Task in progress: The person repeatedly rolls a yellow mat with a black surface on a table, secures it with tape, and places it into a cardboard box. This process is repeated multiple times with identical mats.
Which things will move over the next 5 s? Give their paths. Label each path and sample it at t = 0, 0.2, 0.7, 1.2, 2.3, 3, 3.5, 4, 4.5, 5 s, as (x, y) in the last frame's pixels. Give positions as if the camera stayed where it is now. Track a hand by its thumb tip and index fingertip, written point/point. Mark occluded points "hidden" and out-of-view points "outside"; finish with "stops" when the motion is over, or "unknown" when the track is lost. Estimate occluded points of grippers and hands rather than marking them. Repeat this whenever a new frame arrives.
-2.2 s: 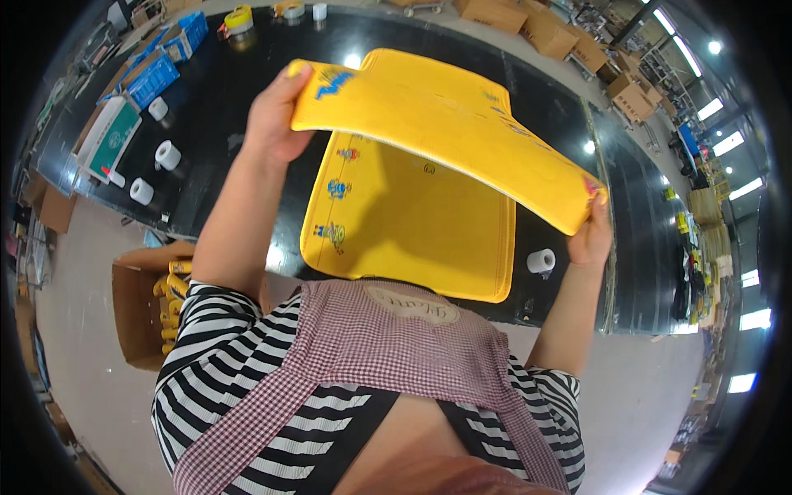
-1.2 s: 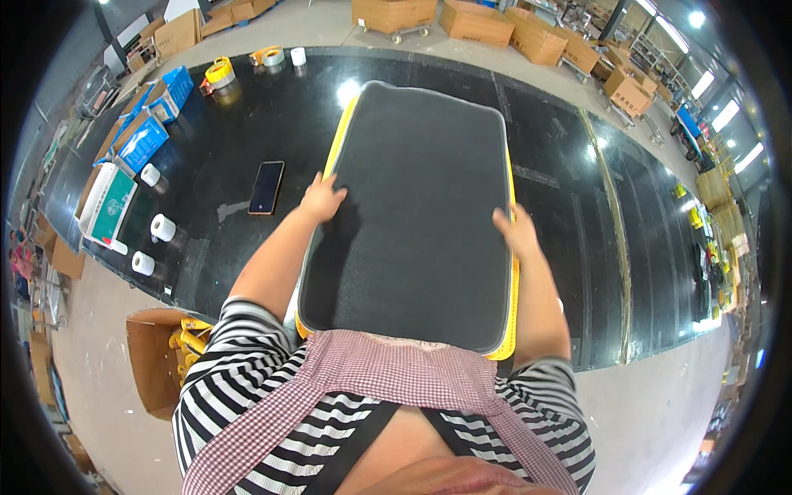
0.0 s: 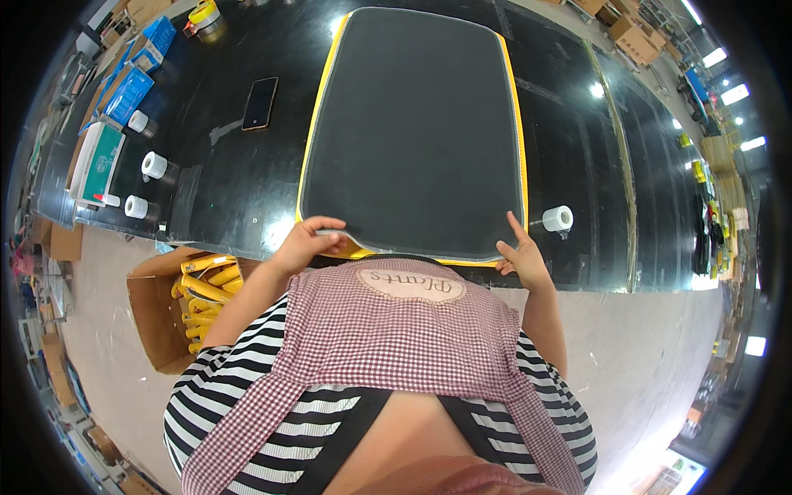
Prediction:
yellow mat with black backing: (416, 130) (417, 113) (420, 118) (417, 138) (416, 147) (415, 141) (414, 139) (414, 135) (419, 135) (418, 125)
left hand: (337, 232)/(344, 220) (330, 171)/(337, 157) (383, 200)/(391, 181) (379, 229)/(391, 212) (378, 233)/(387, 224) (382, 213)/(376, 210) (358, 218)/(366, 210) (357, 211)/(334, 208) (353, 219)/(339, 211) (345, 199)/(345, 192)
right hand: (502, 243)/(509, 222) (534, 201)/(520, 190) (460, 207)/(458, 189) (453, 236)/(449, 221) (455, 240)/(449, 228) (455, 222)/(462, 220) (484, 236)/(466, 225) (485, 227)/(487, 225) (489, 239)/(484, 225) (492, 211)/(487, 201)

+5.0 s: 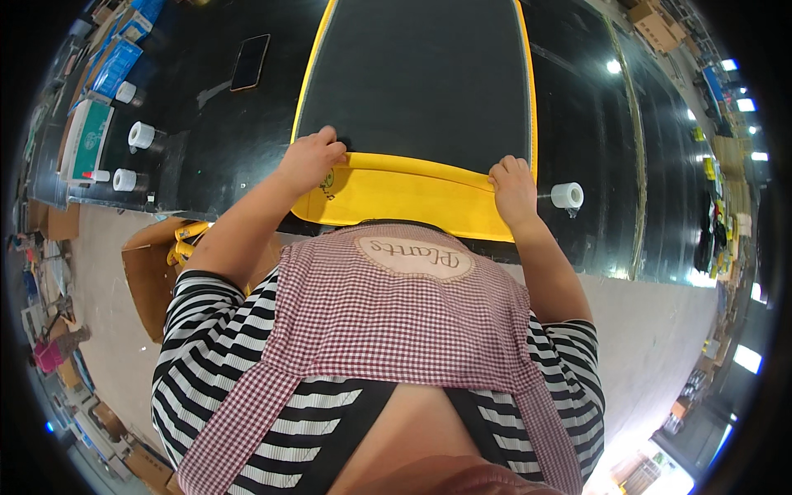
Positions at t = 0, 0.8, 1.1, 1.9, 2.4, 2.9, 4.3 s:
yellow mat with black backing: (418, 84) (418, 52) (421, 51) (415, 81) (408, 99) (410, 76) (408, 156)
left hand: (337, 163)/(338, 155) (389, 85)/(370, 54) (385, 88)/(378, 71) (369, 155)/(373, 132) (392, 140)/(397, 109) (409, 115)/(405, 78) (314, 163)/(308, 144)
right hand: (496, 179)/(491, 169) (485, 105)/(492, 84) (471, 143)/(484, 121) (462, 166)/(465, 145) (472, 174)/(476, 146) (461, 89)/(470, 73) (517, 198)/(526, 186)

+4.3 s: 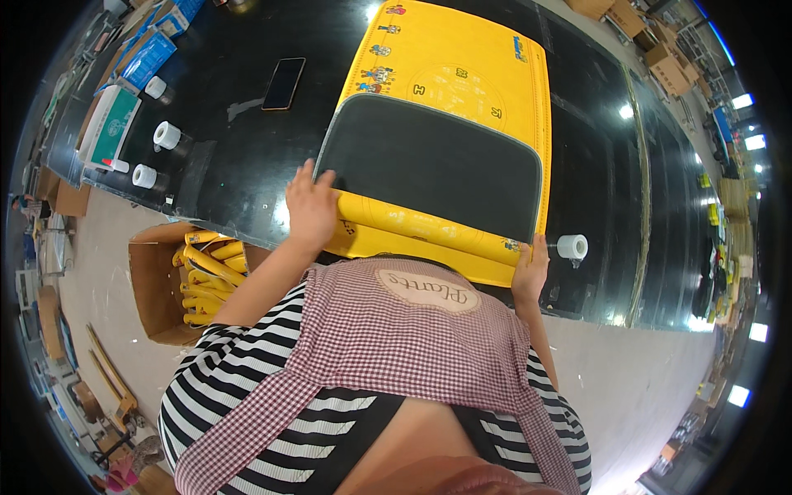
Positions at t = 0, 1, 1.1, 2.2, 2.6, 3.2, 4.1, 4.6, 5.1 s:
yellow mat with black backing: (427, 198) (449, 165) (448, 179) (423, 219) (422, 225) (422, 231) (423, 232) (424, 232) (428, 200)
roll of clear tape: (572, 247) (572, 247) (572, 247) (471, 217) (446, 215) (431, 259) (426, 257) (430, 259) (446, 175)
left hand: (337, 194)/(334, 175) (422, 177)/(429, 148) (418, 192)/(425, 162) (413, 240)/(416, 201) (447, 231)/(454, 210) (438, 205)/(435, 198) (428, 195)/(437, 187) (428, 213)/(434, 207) (401, 226)/(416, 198)
right hand: (525, 246)/(534, 235) (467, 191)/(482, 167) (463, 205)/(477, 180) (457, 225)/(461, 202) (433, 214)/(439, 204) (427, 247)/(453, 190) (420, 252)/(451, 190) (424, 253)/(454, 195) (442, 181)/(438, 166)

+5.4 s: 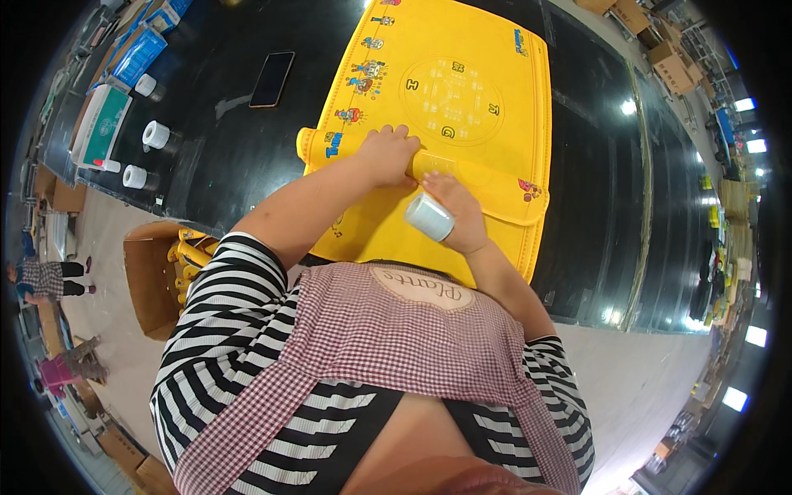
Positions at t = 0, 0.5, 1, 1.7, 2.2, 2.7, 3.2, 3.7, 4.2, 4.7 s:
yellow mat with black backing: (427, 170) (438, 115) (422, 181) (427, 78) (345, 67) (152, 258) (193, 302) stops
yellow mat with black backing: (443, 130) (443, 130) (443, 130) (443, 130) (443, 130) (443, 130) (432, 140) (440, 135) (461, 111) (424, 106)
roll of clear tape: (429, 217) (450, 88) (426, 245) (443, 85) (557, 229) (574, 258) stops
left hand: (408, 182)/(413, 147) (421, 136)/(425, 103) (401, 191)/(406, 163) (418, 100)/(419, 75) (352, 105)/(337, 97) (172, 244)/(151, 250) (318, 223)/(306, 200) (336, 198)/(330, 188) (424, 253)/(437, 205) (435, 203)/(429, 178)
right hand: (424, 206)/(424, 184) (449, 96)/(446, 94) (424, 228)/(424, 203) (433, 98)/(435, 78) (559, 229)/(558, 222) (597, 243)/(603, 248) (516, 255)/(538, 243) (520, 232)/(537, 227) (453, 119)/(449, 112) outside

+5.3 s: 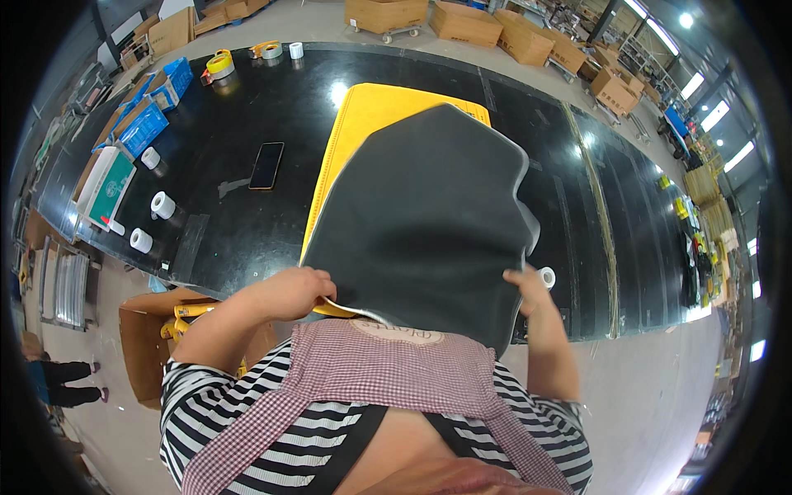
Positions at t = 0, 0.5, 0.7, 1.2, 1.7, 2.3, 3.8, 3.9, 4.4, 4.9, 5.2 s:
yellow mat with black backing: (421, 229) (402, 194) (449, 60) (406, 159) (405, 198) (407, 196) (404, 222) stops
left hand: (315, 300)/(329, 299) (336, 168)/(336, 167) outside (333, 244)/(347, 233) (344, 309)/(353, 297) (344, 271)/(345, 272) (370, 288)/(373, 285) (371, 284)/(372, 282) (361, 290)/(365, 283) (353, 278)/(353, 275) (347, 280)/(329, 277)
right hand: (508, 270)/(503, 260) (509, 207)/(499, 207) (553, 49)/(547, 45) (506, 212)/(503, 195) (494, 283)/(496, 260) (516, 283)/(497, 276) (438, 294)/(435, 292) (438, 291)/(437, 289) (444, 294)/(445, 289) (469, 296)/(454, 285) (473, 292)/(474, 283)

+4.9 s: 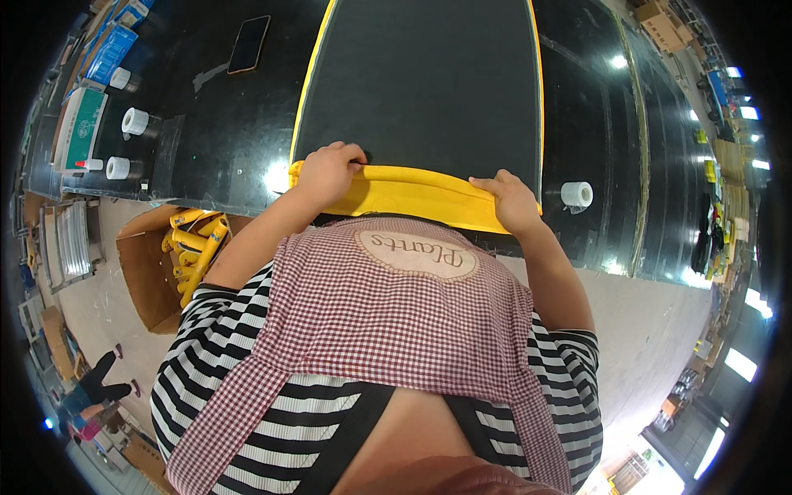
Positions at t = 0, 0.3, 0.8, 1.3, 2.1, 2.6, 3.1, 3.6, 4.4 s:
yellow mat with black backing: (422, 93) (424, 95) (423, 94) (427, 84) (427, 50) (429, 49) (432, 36) (403, 109) (411, 98)
left hand: (357, 166)/(357, 162) (350, 169)/(327, 166) (347, 170)/(338, 166) (341, 164)/(341, 156) (391, 96)/(382, 61) (380, 110)/(384, 91) (392, 81)/(396, 60) (350, 178)/(350, 150) (364, 190)/(368, 161)
right hand: (494, 196)/(478, 181) (500, 192)/(501, 182) (499, 204)/(500, 187) (509, 187)/(504, 172) (486, 114)/(499, 86) (472, 145)/(488, 117) (465, 94)/(474, 79) (502, 195)/(504, 175) (515, 184)/(524, 163)

